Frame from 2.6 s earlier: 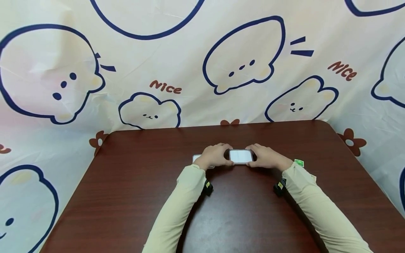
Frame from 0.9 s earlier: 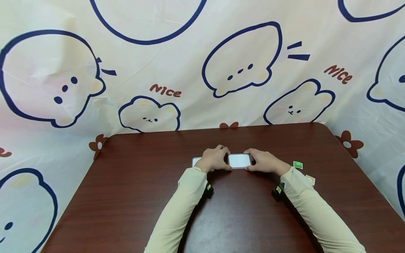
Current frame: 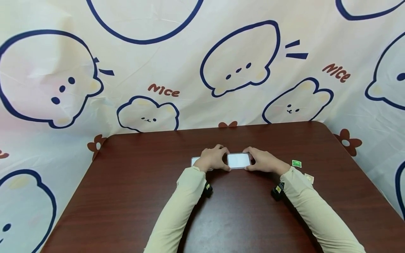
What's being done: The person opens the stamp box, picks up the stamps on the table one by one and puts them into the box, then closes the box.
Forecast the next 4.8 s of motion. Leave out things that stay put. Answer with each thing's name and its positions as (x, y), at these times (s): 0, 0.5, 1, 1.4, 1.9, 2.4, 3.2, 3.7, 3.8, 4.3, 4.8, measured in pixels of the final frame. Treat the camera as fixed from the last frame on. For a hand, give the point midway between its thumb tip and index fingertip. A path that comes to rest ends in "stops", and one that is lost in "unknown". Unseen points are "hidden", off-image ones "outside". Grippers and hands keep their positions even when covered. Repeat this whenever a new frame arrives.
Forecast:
clear plastic box lid: (239, 160) (239, 160) (240, 160) (239, 160) (240, 161) (243, 167) (246, 189) (247, 197) stops
left hand: (226, 161) (226, 162) (226, 162) (226, 162) (226, 162) (226, 162) (227, 161) (227, 161) (227, 161) (225, 162) (216, 163)
right hand: (241, 161) (241, 161) (240, 160) (241, 160) (242, 161) (246, 167) (249, 189) (250, 196) stops

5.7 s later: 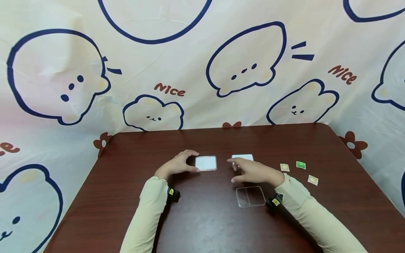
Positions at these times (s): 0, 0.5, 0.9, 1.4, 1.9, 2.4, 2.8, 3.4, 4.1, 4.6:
clear plastic box lid: (206, 163) (206, 163) (206, 163) (207, 163) (207, 162) (210, 171) (211, 186) (210, 200) stops
left hand: (196, 162) (195, 163) (195, 163) (195, 164) (194, 163) (194, 164) (194, 163) (195, 163) (195, 161) (207, 152)
right hand: (225, 170) (211, 162) (209, 162) (209, 163) (210, 162) (213, 171) (215, 185) (213, 199) (213, 197) (244, 176)

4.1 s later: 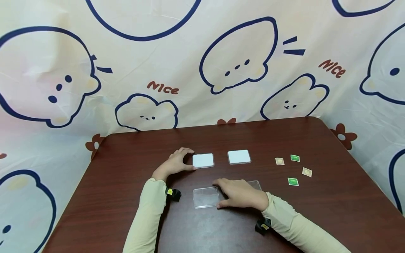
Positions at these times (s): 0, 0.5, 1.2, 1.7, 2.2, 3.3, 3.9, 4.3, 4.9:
yellow stamp: (280, 161) (280, 161) (280, 161) (280, 161) (280, 162) (240, 156) (236, 156) stops
left hand: (191, 160) (203, 150) (224, 153) (227, 154) stops
right hand: (211, 195) (240, 172) (270, 160) (275, 161) (275, 161) (234, 156) (230, 157) (233, 153) (264, 146)

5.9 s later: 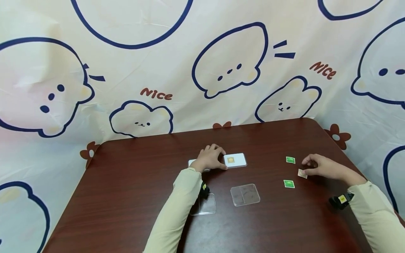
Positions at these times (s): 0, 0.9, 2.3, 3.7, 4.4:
yellow stamp: (302, 174) (302, 175) (276, 156) (240, 159) (239, 160)
right hand: (297, 169) (298, 176) (272, 157) (237, 159) (236, 160)

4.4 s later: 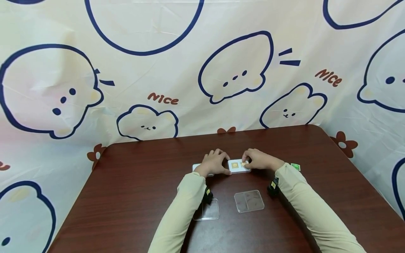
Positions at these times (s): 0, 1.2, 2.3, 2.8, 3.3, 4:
left hand: (227, 166) (212, 158) (196, 168) (195, 170) (193, 170) unknown
right hand: (240, 165) (260, 159) (289, 166) (292, 168) (292, 167) (289, 166)

